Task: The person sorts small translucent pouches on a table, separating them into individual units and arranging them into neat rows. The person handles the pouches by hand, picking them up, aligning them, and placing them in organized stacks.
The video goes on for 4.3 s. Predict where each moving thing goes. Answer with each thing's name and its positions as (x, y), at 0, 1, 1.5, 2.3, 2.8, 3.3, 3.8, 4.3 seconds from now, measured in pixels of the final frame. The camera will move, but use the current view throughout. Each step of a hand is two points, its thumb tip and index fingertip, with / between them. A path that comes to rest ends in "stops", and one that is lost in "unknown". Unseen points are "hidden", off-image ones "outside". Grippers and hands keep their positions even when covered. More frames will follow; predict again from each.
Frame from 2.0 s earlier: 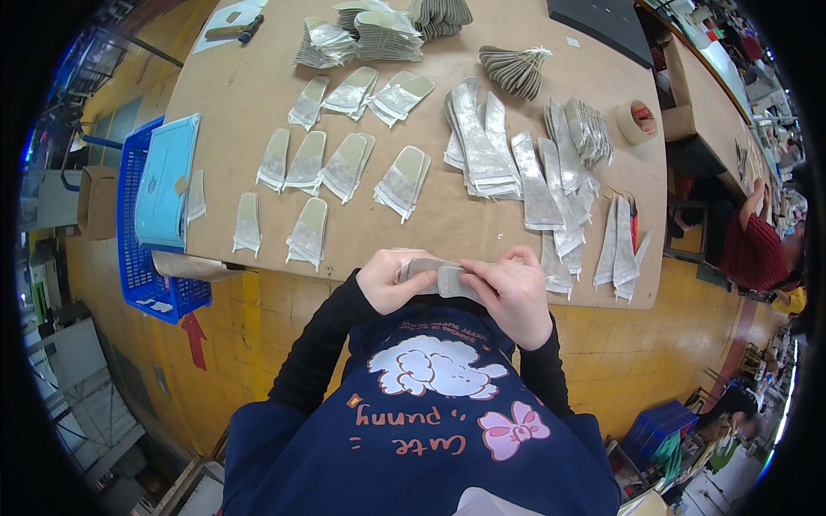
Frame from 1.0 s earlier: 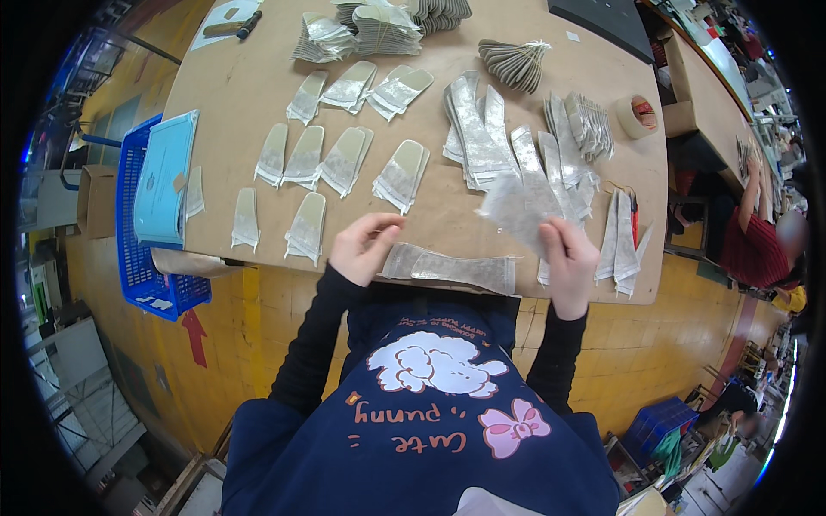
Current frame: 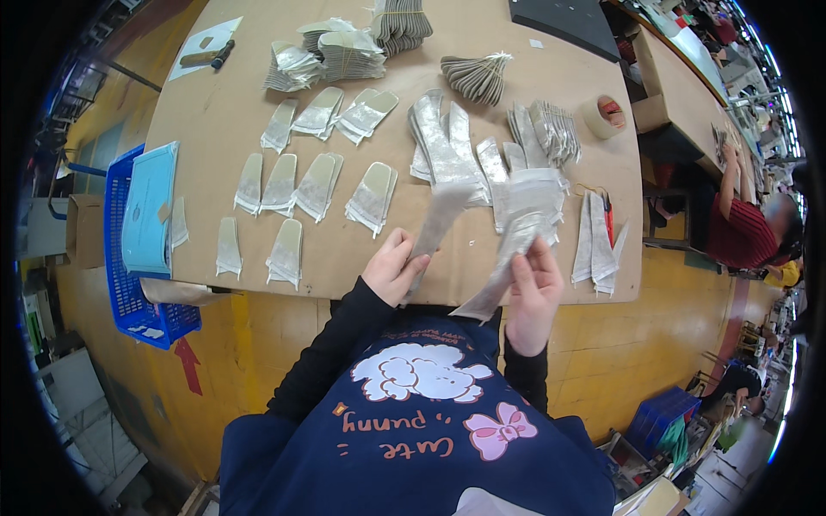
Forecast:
long silvery translucent pouch: (432, 232) (419, 262) (191, 209) (221, 123) (209, 143) stops
long silvery translucent pouch: (514, 248) (421, 248) (191, 202) (221, 123) (209, 143) stops
long silvery translucent pouch: (461, 146) (461, 146) (461, 146) (461, 146) (463, 150) (505, 174) (418, 246) (415, 246)
long silvery translucent pouch: (438, 144) (438, 144) (438, 144) (438, 144) (438, 144) (438, 144) (438, 144) (456, 154)
left hand: (430, 266)/(433, 244) (409, 250)/(423, 236) (192, 202)/(186, 192) (210, 143)/(195, 132) (431, 271)/(434, 264) (447, 273)/(454, 257) (424, 255)/(429, 248) (420, 253)/(423, 248)
right hand: (514, 255)/(523, 225) (455, 269)/(465, 234) (515, 229)/(519, 205) (531, 246)/(535, 227) (462, 170)/(471, 149) (499, 207)/(492, 202) (485, 218)/(491, 205) (460, 186)/(473, 174)

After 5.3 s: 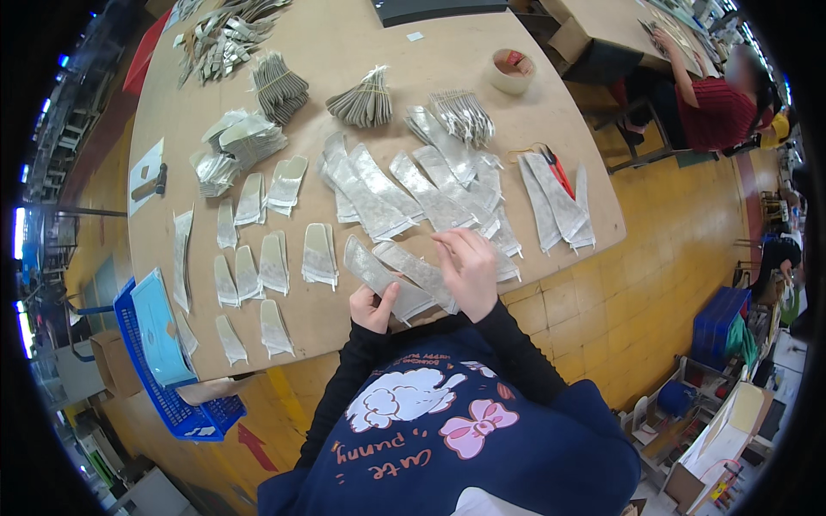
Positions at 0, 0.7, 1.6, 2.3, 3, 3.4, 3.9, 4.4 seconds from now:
long silvery translucent pouch: (385, 280) (386, 283) (403, 240) (361, 261) stops
long silvery translucent pouch: (381, 184) (367, 221) (556, 189) (391, 285) (412, 287) (413, 294) (402, 310) (400, 312)
long silvery translucent pouch: hidden (385, 217) (527, 204) (289, 312) (301, 318) (301, 318) (301, 318) (336, 294)
short rounded translucent pouch: (319, 253) (319, 253) (319, 253) (319, 253) (327, 285) (336, 304) (327, 300) (336, 301)
left hand: (393, 285)/(395, 276) (388, 286)/(390, 279) (436, 260)/(431, 248) (356, 285)/(373, 257) (329, 297)/(317, 281) (331, 312)/(336, 305) (325, 307)/(323, 291) (333, 309)/(335, 298)
right hand: (437, 249)/(436, 238) (417, 224)/(412, 217) (575, 214)/(570, 209) (392, 299)/(387, 268) (411, 278)/(411, 265) (414, 296)/(405, 280) (402, 312)/(399, 300) (408, 268)/(405, 252)

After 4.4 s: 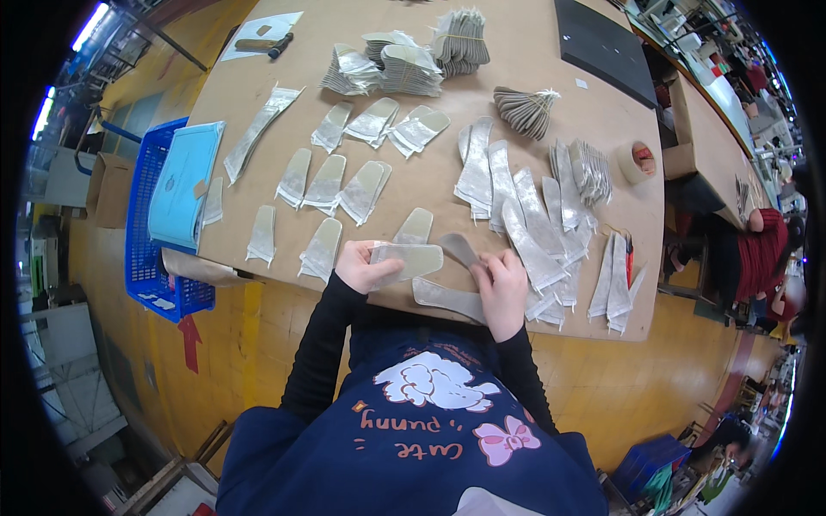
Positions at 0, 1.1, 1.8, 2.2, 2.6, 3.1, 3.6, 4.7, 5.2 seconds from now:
long silvery translucent pouch: (452, 301) hidden hidden (509, 253) (539, 272) (499, 297) (472, 295) (466, 305) (504, 274)
long silvery translucent pouch: (470, 258) (474, 298) (434, 290) (429, 264) (452, 257) (452, 257) (452, 257) (452, 257) (430, 248)
short rounded translucent pouch: (405, 259) (427, 283) (377, 277) (375, 283) (376, 277) (378, 269) (381, 260) (381, 260) (414, 289)
short rounded translucent pouch: (414, 227) (414, 227) (414, 227) (414, 227) (412, 232) (449, 266) (439, 274) (446, 291) (526, 234)
left hand: (399, 264)/(403, 256) (437, 290)/(441, 287) (392, 293)/(390, 274) (383, 287)/(381, 269) (406, 244)/(395, 228) (430, 264)/(435, 258) (437, 282)/(440, 278) (444, 300)/(444, 279) (422, 268)/(425, 250)
right hand: (482, 267)/(488, 252) (474, 297)/(486, 285) (453, 301)/(460, 281) (506, 269)/(513, 263) (545, 271)/(542, 259) (502, 297)/(503, 280) (485, 301)/(484, 284) (473, 308)/(478, 300) (500, 289)/(500, 258)

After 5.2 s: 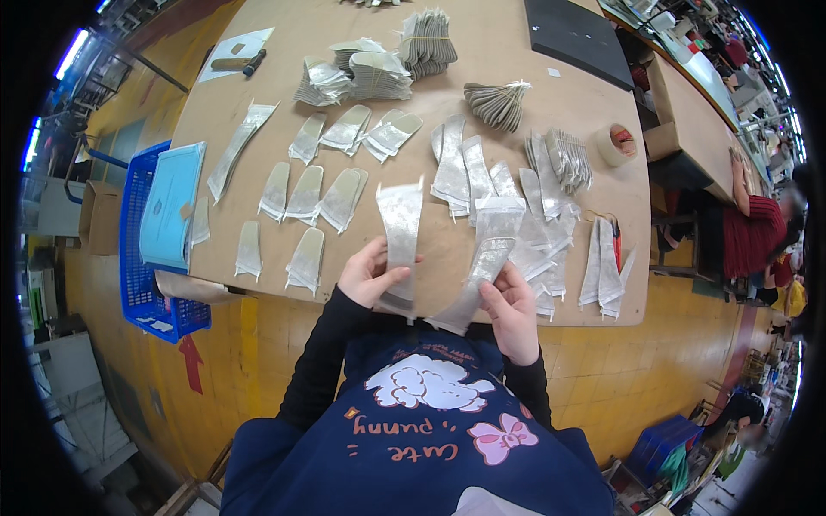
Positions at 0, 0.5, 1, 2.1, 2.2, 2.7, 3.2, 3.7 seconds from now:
long silvery translucent pouch: (484, 268) (486, 270) (459, 270) (222, 154) (227, 149) (251, 130) (243, 129) (235, 146)
long silvery translucent pouch: (400, 248) (410, 259) (424, 251) (220, 154) (225, 149) (250, 130) (243, 129) (235, 146)
short rounded translucent pouch: (398, 292) (408, 305) (419, 294) hidden hidden hidden hidden hidden
short rounded translucent pouch: (498, 226) (508, 219) (471, 228) (231, 121) (235, 118) (262, 118) (254, 116) (256, 115)
left hand: (405, 269)/(407, 251) (410, 253)/(421, 240) (423, 263)/(437, 249) (230, 158)/(235, 154) (232, 153)/(235, 151) (250, 147)/(236, 132) (243, 145)/(225, 122) (434, 293)/(440, 289)
right hand: (483, 284)/(482, 253) (493, 273)/(494, 247) (465, 283)/(462, 257) (415, 285)/(410, 264) (415, 285)/(409, 265) (414, 277)/(408, 265) (406, 282)/(402, 270) (504, 258)/(510, 236)

